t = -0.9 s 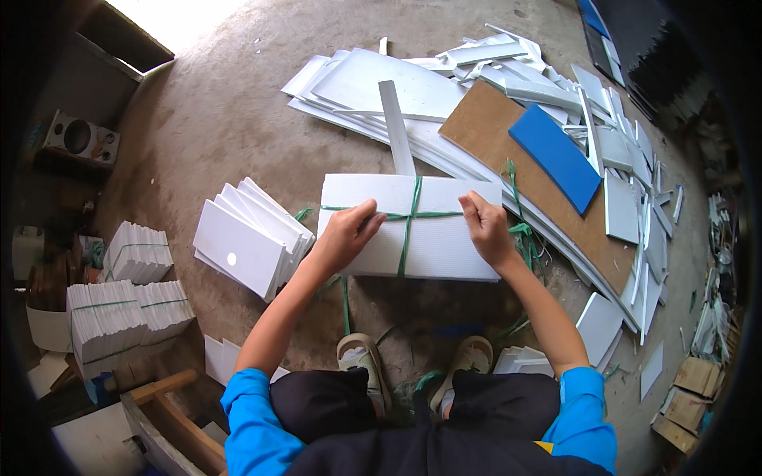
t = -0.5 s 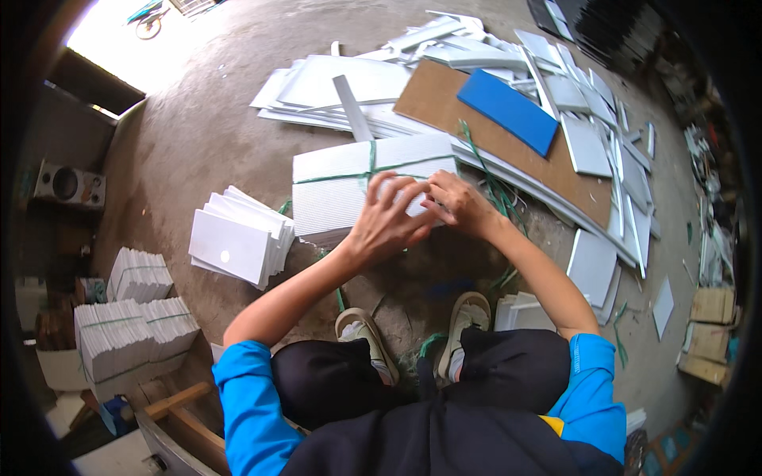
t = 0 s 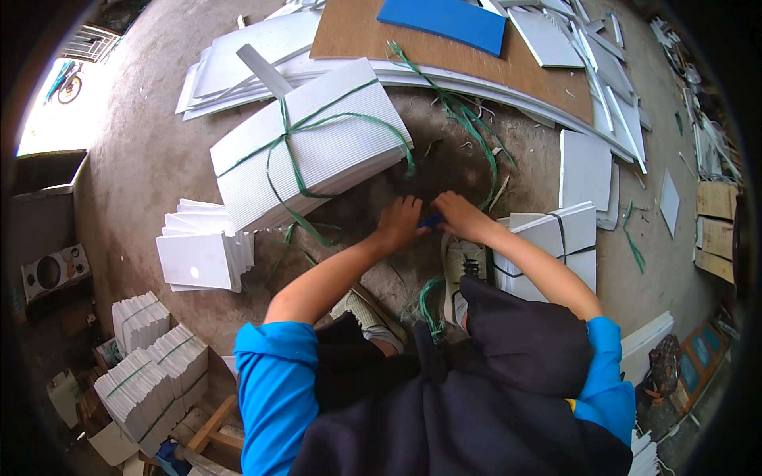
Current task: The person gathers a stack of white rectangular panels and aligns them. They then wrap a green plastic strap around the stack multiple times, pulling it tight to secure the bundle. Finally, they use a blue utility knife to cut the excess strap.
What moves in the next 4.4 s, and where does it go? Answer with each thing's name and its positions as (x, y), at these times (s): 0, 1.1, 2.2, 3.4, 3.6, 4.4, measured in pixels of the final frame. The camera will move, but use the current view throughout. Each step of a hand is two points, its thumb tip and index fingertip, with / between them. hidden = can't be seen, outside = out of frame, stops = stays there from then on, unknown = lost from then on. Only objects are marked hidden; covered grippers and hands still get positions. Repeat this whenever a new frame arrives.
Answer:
blue utility knife: (430, 221) (427, 59) (380, 135) (306, 169) (291, 162) (308, 149)
excess green strap ends: (312, 196) (312, 196) (324, 236) (288, 241) (291, 247) (281, 244)
left hand: (421, 230)/(417, 210) (275, 160)/(255, 168) (275, 153)/(288, 155) (256, 168)/(262, 186) (266, 170)/(270, 191) (271, 188)/(278, 201)
right hand: (441, 222)/(433, 202) (443, 79)/(436, 91) (393, 167)/(393, 171) (335, 189)/(346, 184) (322, 182)/(334, 178) (336, 171)/(335, 171)

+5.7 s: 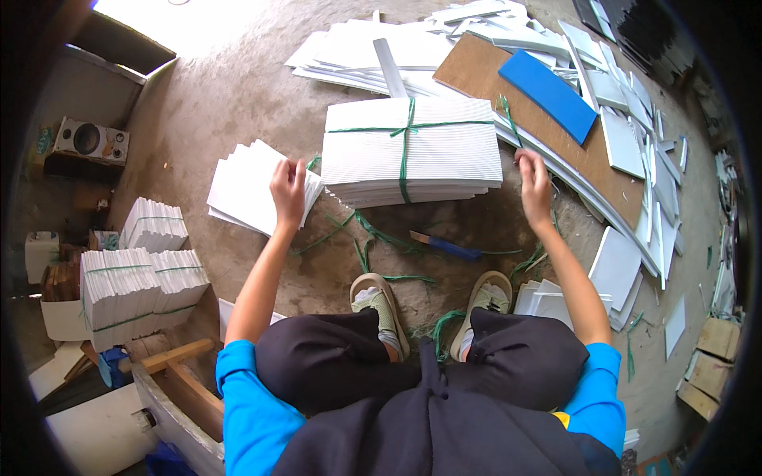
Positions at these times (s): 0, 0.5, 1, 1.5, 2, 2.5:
strapped bundle of white panels: (412, 150) (411, 147) (406, 142) (405, 138) (407, 139) (414, 72)
left hand: (307, 166)/(303, 170) (329, 138)/(329, 134) (351, 146)/(343, 122) (370, 132)/(361, 126) (379, 138)/(363, 133) (352, 57)/(341, 74)
right hand: (518, 161)/(516, 155) (497, 110)/(492, 106) (456, 117)/(465, 79) (404, 140)/(385, 103) (401, 144)/(390, 132) (420, 85)/(396, 63)

